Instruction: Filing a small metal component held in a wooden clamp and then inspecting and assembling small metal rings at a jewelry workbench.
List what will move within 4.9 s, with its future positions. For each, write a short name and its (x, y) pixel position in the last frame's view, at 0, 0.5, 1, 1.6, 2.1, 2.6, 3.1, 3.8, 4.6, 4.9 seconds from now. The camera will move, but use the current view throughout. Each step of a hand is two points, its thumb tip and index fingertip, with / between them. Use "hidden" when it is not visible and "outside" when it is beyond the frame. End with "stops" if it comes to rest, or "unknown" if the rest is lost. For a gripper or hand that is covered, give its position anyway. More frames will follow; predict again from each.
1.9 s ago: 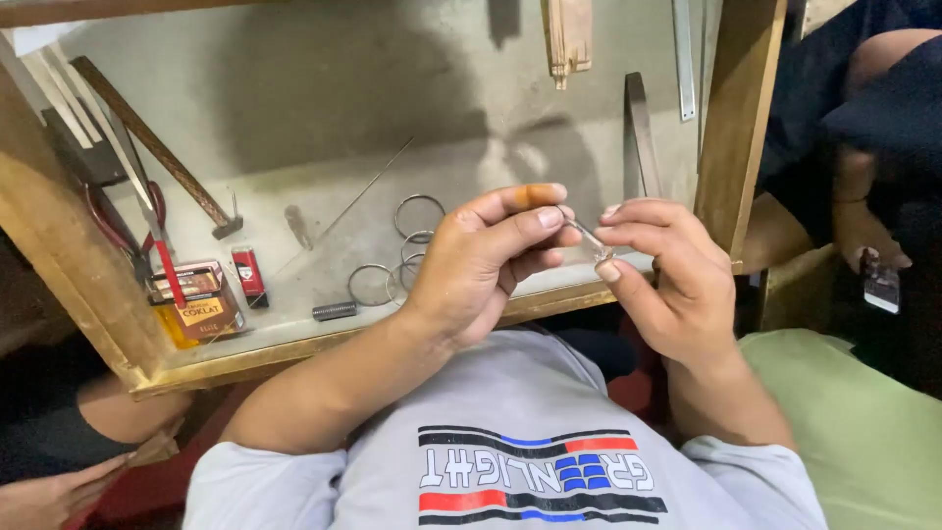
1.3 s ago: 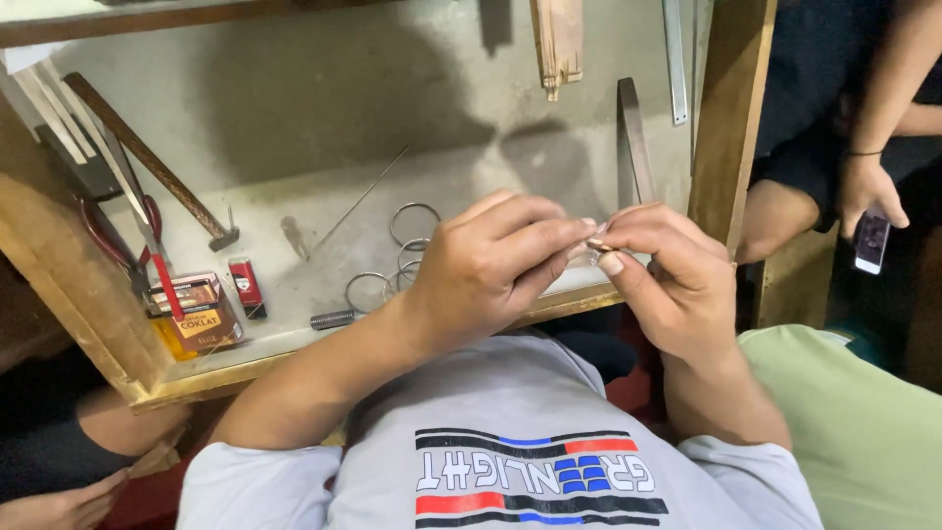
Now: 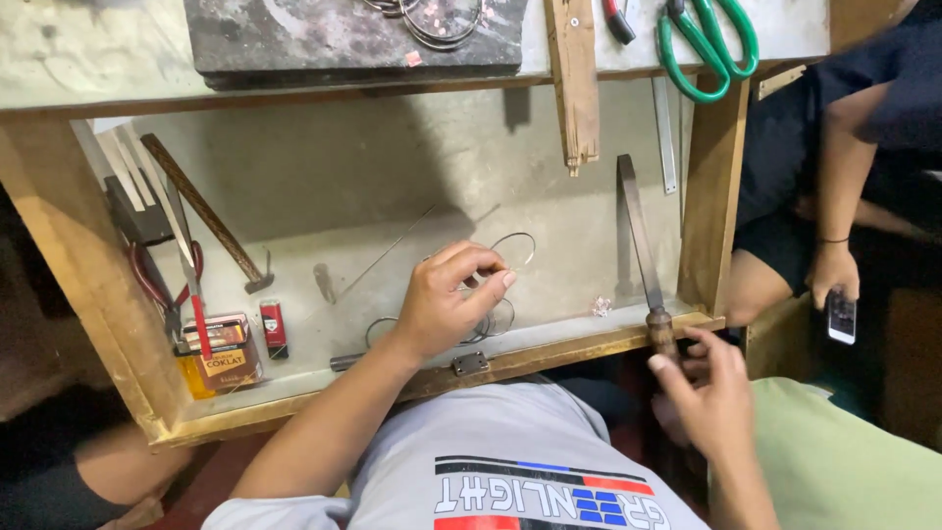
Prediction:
open silver wire bangle: (509, 255) (513, 258) (570, 258) (572, 186) (585, 164) stops
large flat file with wooden handle: (652, 289) (701, 293) (715, 196) (679, 119) (661, 170) (628, 181) (617, 187) (614, 187) stops
left hand: (507, 275)/(502, 278) (502, 269)/(505, 265) (554, 261)/(560, 257) (563, 182)/(557, 174) (564, 169)/(562, 171) stops
right hand: (659, 365)/(686, 332) (671, 388)/(667, 354) (603, 264)/(621, 251) (594, 180)/(614, 174) (579, 242)/(590, 233) (571, 248)/(578, 217) (564, 260)/(571, 228) (559, 263)/(566, 230) stops

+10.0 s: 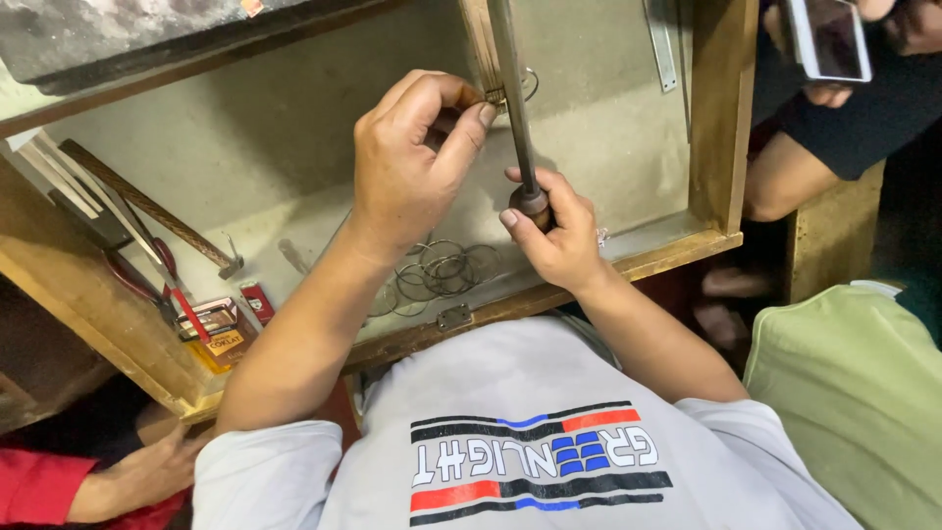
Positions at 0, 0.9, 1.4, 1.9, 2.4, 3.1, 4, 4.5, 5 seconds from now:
open silver wire bangle: (506, 88) (506, 90) (503, 91) (503, 89) (506, 88) (506, 88) (509, 87) (547, 173) (546, 208)
large flat file with wooden handle: (520, 130) (523, 138) (524, 140) (526, 147) (527, 152) (525, 136) (580, 87) (647, 150) (654, 157)
left hand: (480, 105)/(474, 115) (488, 104)/(473, 111) (487, 104)/(475, 114) (488, 103)/(473, 116) (489, 102)/(477, 116) (489, 102)/(477, 116) (490, 101)/(478, 107) (507, 160)/(504, 168) (526, 206)/(531, 210)
right hand: (508, 210)/(513, 175) (534, 227)/(543, 170) (532, 225)/(541, 173) (535, 234)/(541, 184) (535, 237)/(543, 190) (533, 221)/(541, 169) (570, 164)/(605, 93) (617, 231)/(631, 169) (611, 243)/(610, 184)

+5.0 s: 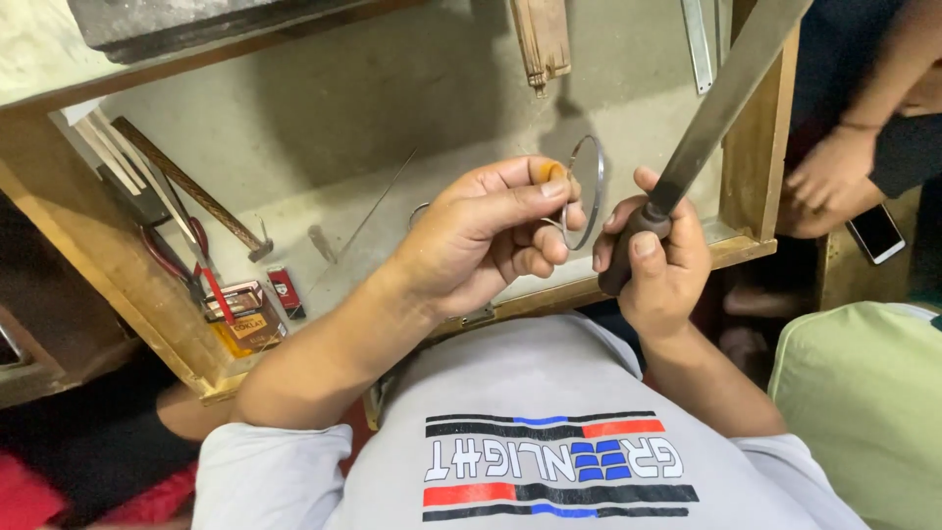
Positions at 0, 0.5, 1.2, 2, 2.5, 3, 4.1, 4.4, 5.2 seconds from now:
open silver wire bangle: (583, 193) (579, 167) (546, 82) (544, 82) (548, 81) (588, 196) (602, 224) (615, 257) (592, 193)
large flat file with wooden handle: (692, 152) (691, 89) (572, 149) (560, 152) (622, 116) (715, 197) (685, 146) stops
left hand: (563, 190)/(567, 195) (547, 156)/(536, 169) (526, 88)/(516, 98) (530, 87)/(512, 102) (533, 90)/(518, 98) (554, 178)/(550, 183) (567, 249)/(557, 243) (564, 243)/(572, 230) (562, 205)/(564, 203)
right hand: (644, 236)/(643, 179) (618, 147)/(655, 118) (558, 230)/(589, 171) (548, 235)/(576, 180) (594, 198)/(644, 135) (711, 263)/(727, 214) (633, 227)/(634, 190) (617, 211)/(601, 210) (611, 181)/(610, 170)

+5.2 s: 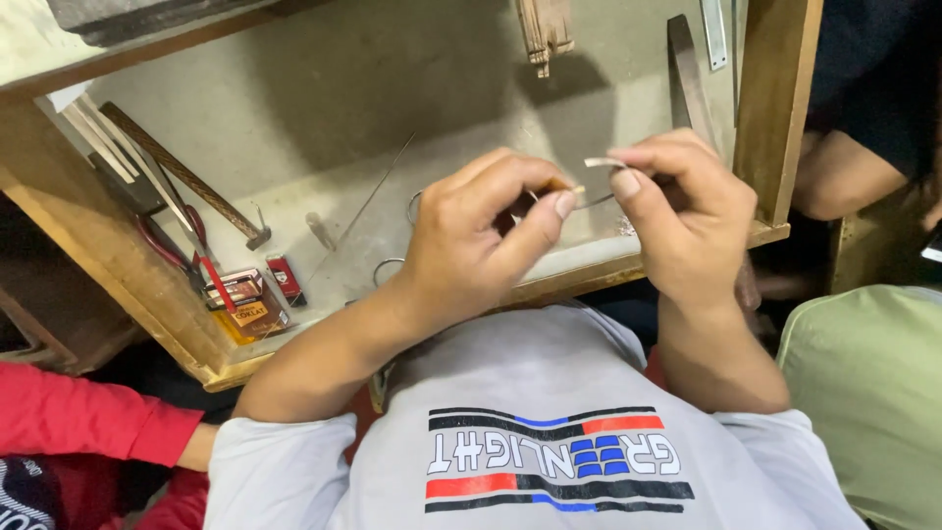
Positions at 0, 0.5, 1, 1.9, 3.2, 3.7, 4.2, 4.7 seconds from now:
open silver wire bangle: (596, 183) (549, 61) (555, 54) (545, 59) stops
large flat file with wooden handle: (696, 132) (696, 132) (716, 178) (570, 156) (561, 118) (561, 132) (558, 123) (555, 98)
left hand: (564, 197)/(567, 195) (521, 72)/(517, 72) (529, 71)/(518, 78) (527, 71)/(516, 78) (527, 70)/(511, 84) stops
right hand: (617, 169)/(616, 156) (597, 70)/(601, 41) (712, 238)/(736, 189) (574, 236)/(591, 184) (559, 202)/(579, 148) (560, 217)/(580, 166) (555, 207)/(578, 155) (550, 183)/(577, 125)

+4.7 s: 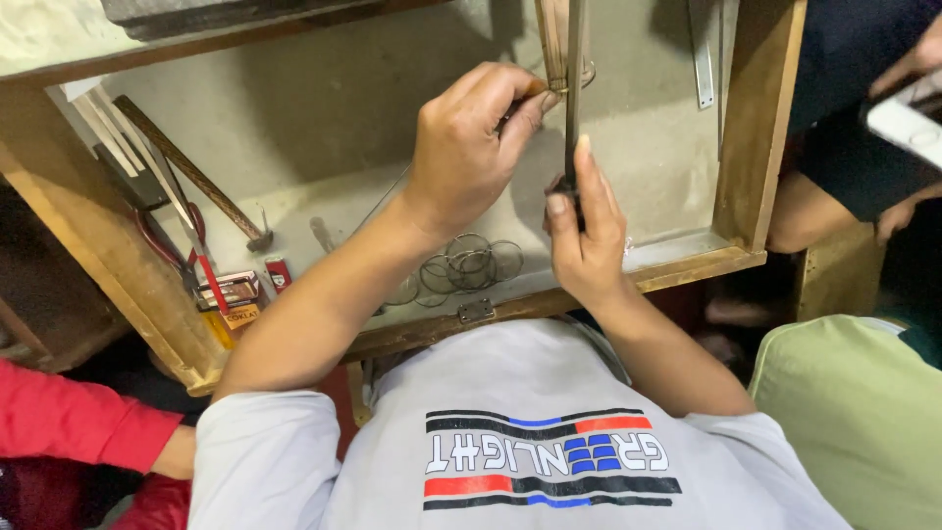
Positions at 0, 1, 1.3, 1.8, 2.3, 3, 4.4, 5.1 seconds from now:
open silver wire bangle: (565, 82) (565, 135) (579, 192) (592, 240) (583, 238) (572, 240) stops
large flat file with wooden handle: (573, 121) (679, 180) (664, 173) (662, 188) stops
left hand: (548, 94)/(533, 105) (558, 142)/(550, 151) (561, 201)/(561, 199) (583, 234)/(591, 229) (570, 239)/(566, 241) (558, 239)/(559, 243) stops
right hand: (557, 199)/(586, 147) (661, 247)/(686, 199) (658, 240)/(673, 194) (640, 244)/(652, 196) (593, 239)/(590, 232) (586, 240)/(578, 235) stops

